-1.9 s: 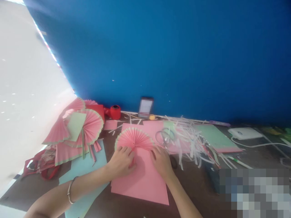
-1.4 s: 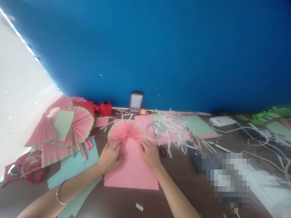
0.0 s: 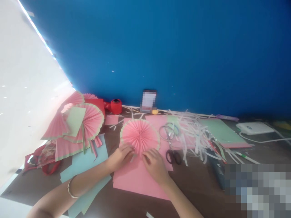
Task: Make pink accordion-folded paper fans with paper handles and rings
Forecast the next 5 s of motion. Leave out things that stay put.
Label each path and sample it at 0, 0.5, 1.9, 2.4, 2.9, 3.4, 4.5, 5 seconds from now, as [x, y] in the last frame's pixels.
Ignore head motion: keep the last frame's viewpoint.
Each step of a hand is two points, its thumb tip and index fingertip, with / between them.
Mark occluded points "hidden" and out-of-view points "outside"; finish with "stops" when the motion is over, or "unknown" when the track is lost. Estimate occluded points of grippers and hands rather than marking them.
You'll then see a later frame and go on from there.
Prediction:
pink pleated paper fan with green rim: [140, 136] [139, 135] [137, 141] [137, 148] [137, 150] [137, 150] [141, 144] [143, 138]
left hand: [132, 153]/[135, 153] [133, 154]/[137, 155] [121, 135]/[124, 131] [121, 137]/[125, 137] [123, 139]/[125, 140] [123, 139]/[125, 140] [116, 129]/[118, 127] [123, 136]/[124, 134]
right hand: [145, 154]/[142, 157] [144, 154]/[141, 155] [156, 148]/[154, 146] [156, 148]/[154, 150] [151, 150]/[147, 147] [150, 151]/[145, 145] [155, 151]/[151, 149] [157, 152]/[153, 147]

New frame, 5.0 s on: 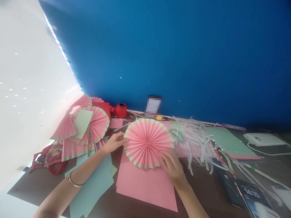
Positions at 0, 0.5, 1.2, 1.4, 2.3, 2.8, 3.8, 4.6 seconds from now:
pink pleated paper fan with green rim: [148, 143] [139, 147] [139, 146] [139, 147] stops
left hand: [128, 140]/[129, 138] [121, 131]/[121, 129] [139, 164]/[143, 158] [139, 164]/[141, 160] [137, 162]/[140, 159] [137, 162]/[140, 160] [142, 150]/[145, 150] [143, 148]/[144, 150]
right hand: [162, 158]/[158, 153] [151, 159]/[147, 152] [146, 165]/[141, 159] [152, 153]/[147, 154] [152, 149]/[149, 153] [151, 149]/[147, 151] [151, 151]/[146, 151] [159, 154]/[154, 155]

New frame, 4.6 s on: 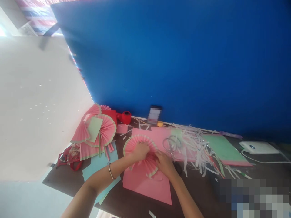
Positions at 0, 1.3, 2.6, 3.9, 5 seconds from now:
pink pleated paper fan with green rim: [141, 153] [101, 126] [100, 129] [100, 129] hidden
small white tape backing strip: [158, 179] [158, 179] [148, 161] hidden hidden
left hand: [145, 152]/[146, 154] [104, 127]/[109, 128] [126, 147]/[129, 144] [100, 157]/[102, 156] [93, 148]/[92, 147]
right hand: [158, 158]/[154, 158] [166, 170]/[164, 165] [152, 163]/[150, 165] [142, 163]/[138, 160] unknown

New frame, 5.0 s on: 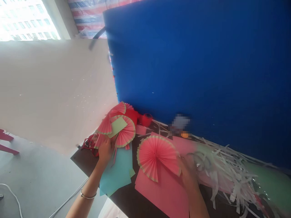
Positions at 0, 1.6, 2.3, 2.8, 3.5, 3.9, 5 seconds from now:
half-open pink pleated fan with green rim: [107, 122] [143, 168] [149, 181] [152, 183] [155, 185] [153, 186] [162, 188]
round pink pleated fan with green rim and handle: [124, 131] [124, 131] [121, 131] [121, 131] [114, 123] [111, 119] [114, 119]
small light green paper sheet: [118, 126] [118, 126] [112, 121] [119, 132] [107, 121] [101, 124] [102, 119]
left hand: [112, 142]/[111, 140] [146, 160]/[150, 147] [106, 131]/[108, 125] [109, 139]/[108, 134] [101, 137]/[101, 135] [96, 135]/[97, 134] [104, 127]/[105, 125]

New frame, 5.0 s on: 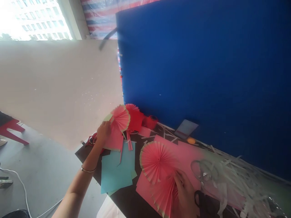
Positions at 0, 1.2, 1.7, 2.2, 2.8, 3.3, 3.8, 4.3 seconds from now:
half-open pink pleated fan with green rim: [165, 194] [139, 167] [118, 133] [129, 126] [130, 127] [131, 127] [133, 130] [136, 133]
small light green paper sheet: [108, 119] [104, 127] stops
left hand: [109, 126]/[110, 124] [131, 151]/[131, 144] [113, 134]/[114, 129] [119, 125]/[119, 126] [119, 126]/[121, 121] [122, 126]/[121, 124] unknown
right hand: [174, 172]/[172, 169] [152, 150]/[148, 148] [135, 147]/[133, 148] [127, 143]/[125, 144] [121, 149]/[118, 151] [126, 150]/[123, 150] [129, 152]/[125, 153] [130, 148]/[127, 148]

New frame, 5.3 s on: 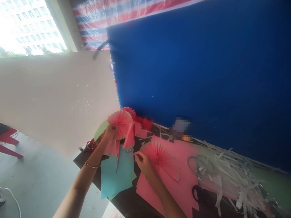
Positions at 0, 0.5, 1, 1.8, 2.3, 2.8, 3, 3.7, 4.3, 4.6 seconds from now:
half-open pink pleated fan with green rim: [130, 134] [130, 134] [130, 134] [130, 134] [130, 134] [130, 134] [130, 134] [134, 137] [123, 129] [117, 132]
round pink pleated fan with green rim and handle: [120, 124] hidden hidden [118, 118] [119, 121] [118, 121] [117, 114] [120, 117] stops
right hand: [136, 155]/[132, 156] [146, 160]/[143, 163] [158, 165]/[155, 165] [168, 172]/[166, 173] [169, 174]/[167, 174] [172, 176]/[170, 175] [174, 176]/[172, 176] [189, 185]/[187, 184] [191, 189]/[189, 186] [196, 194]/[193, 191]

